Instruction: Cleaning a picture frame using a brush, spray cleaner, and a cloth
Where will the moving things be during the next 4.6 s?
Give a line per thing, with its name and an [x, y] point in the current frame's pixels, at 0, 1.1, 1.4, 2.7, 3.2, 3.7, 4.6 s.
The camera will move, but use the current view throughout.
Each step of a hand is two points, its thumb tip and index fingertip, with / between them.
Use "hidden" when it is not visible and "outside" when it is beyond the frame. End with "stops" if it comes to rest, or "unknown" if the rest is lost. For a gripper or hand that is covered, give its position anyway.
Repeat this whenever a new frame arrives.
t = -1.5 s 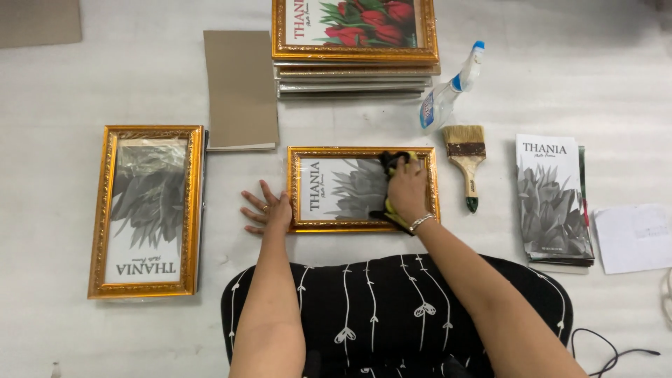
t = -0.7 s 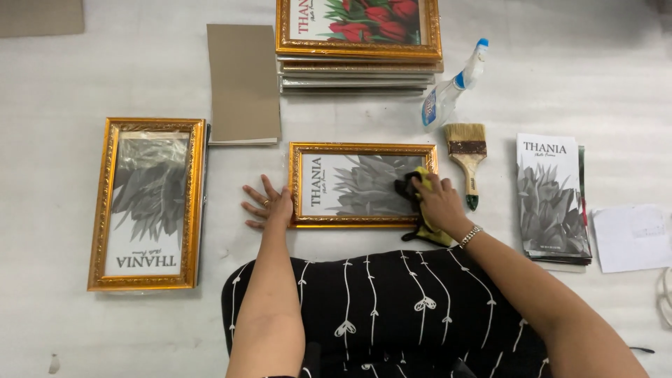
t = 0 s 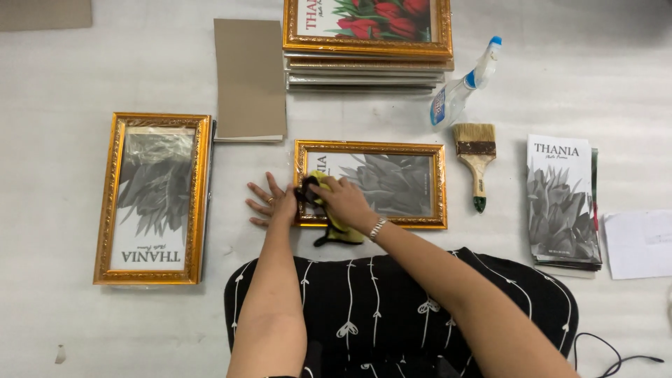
yellow cloth with black trim: [329, 210] [376, 215] [446, 208] [361, 208] [399, 197] [322, 196] [355, 183]
right hand: [328, 199]/[311, 187] [377, 215]/[366, 209] [431, 210]/[425, 206] [354, 203]/[337, 192] [400, 186]/[390, 170] [317, 188]/[310, 170] [350, 175]/[346, 158]

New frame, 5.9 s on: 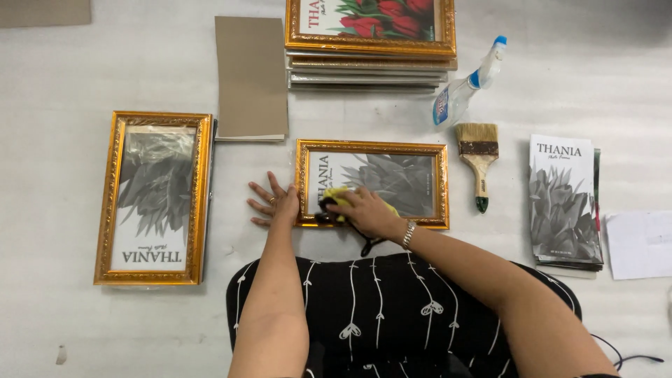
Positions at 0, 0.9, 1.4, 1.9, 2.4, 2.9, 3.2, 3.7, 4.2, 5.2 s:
yellow cloth with black trim: [354, 213] [402, 189] [431, 220] [433, 200] [425, 169] [397, 191] [370, 192] [360, 168] [328, 185] [319, 175]
right hand: [343, 214]/[329, 205] [401, 178]/[387, 167] [427, 212]/[413, 201] [428, 193]/[417, 177] [426, 157]/[418, 140] [399, 180]/[379, 172] [363, 187]/[348, 176] [352, 158]/[342, 144] [322, 173]/[311, 165] [318, 158]/[311, 143]

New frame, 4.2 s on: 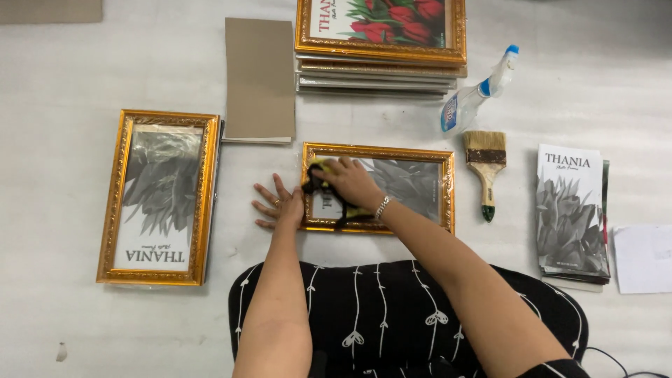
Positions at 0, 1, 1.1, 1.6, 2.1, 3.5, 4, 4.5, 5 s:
yellow cloth with black trim: [332, 191] [323, 180] [345, 182] [400, 195] [336, 208] [427, 225] [328, 224] [429, 217] [327, 204]
right hand: [327, 179]/[316, 171] [323, 164]/[316, 148] [346, 166]/[340, 149] [405, 180]/[410, 161] [336, 198]/[321, 179] [428, 216]/[416, 211] [326, 218]/[316, 213] [430, 207]/[416, 196] [325, 193]/[315, 175]

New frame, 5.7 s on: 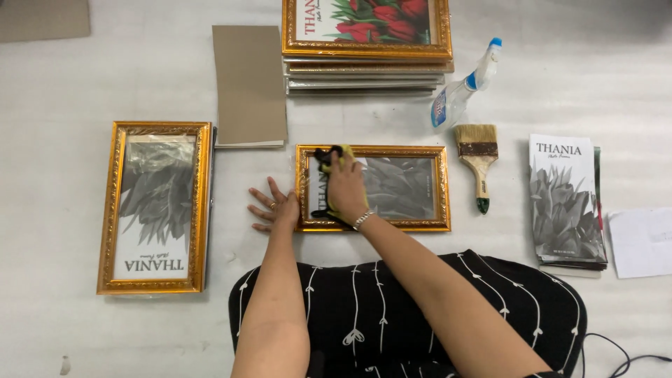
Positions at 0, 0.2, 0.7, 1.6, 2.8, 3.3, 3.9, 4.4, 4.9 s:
yellow cloth with black trim: [336, 186] [308, 182] [429, 185] [398, 203] [423, 211] [328, 219] [383, 214] [358, 226] [394, 211]
right hand: [336, 175]/[333, 154] [301, 177]/[294, 155] [435, 170]/[443, 148] [401, 192]/[388, 171] [415, 198]/[411, 180] [320, 207]/[308, 198] [379, 207]/[367, 204] [350, 211]/[339, 209] [386, 203]/[372, 200]

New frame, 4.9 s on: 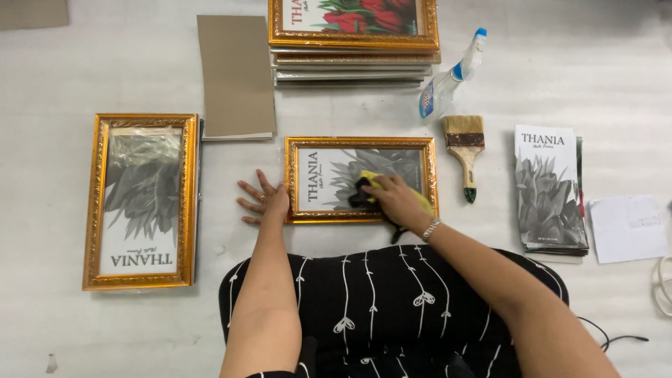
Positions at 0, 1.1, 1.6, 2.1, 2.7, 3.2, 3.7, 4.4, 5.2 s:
yellow cloth with black trim: [385, 201] [322, 177] [371, 175] [350, 173] [336, 215] [326, 174] [335, 170] [368, 170] [394, 169]
right hand: [377, 193]/[364, 190] [328, 164]/[323, 151] [375, 160]/[369, 138] [355, 160]/[360, 138] [328, 210]/[313, 199] [313, 167]/[299, 153] [327, 161]/[317, 150] [362, 157]/[351, 146] [392, 158]/[380, 145]

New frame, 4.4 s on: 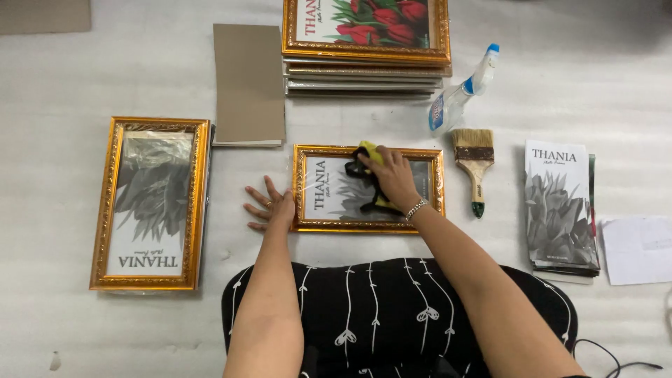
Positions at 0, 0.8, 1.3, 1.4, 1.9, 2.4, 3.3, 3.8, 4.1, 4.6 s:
yellow cloth with black trim: [377, 180] [403, 179] [419, 194] [420, 181] [430, 225] [419, 197] [360, 222] [337, 220] [341, 180] [327, 226]
right hand: [370, 166]/[360, 154] [401, 168]/[390, 154] [420, 182]/[407, 168] [421, 166]/[411, 152] [436, 214]/[422, 199] [417, 189]/[402, 173] [350, 215]/[338, 204] [329, 212]/[313, 204] [336, 171]/[322, 160] [321, 223]/[308, 218]

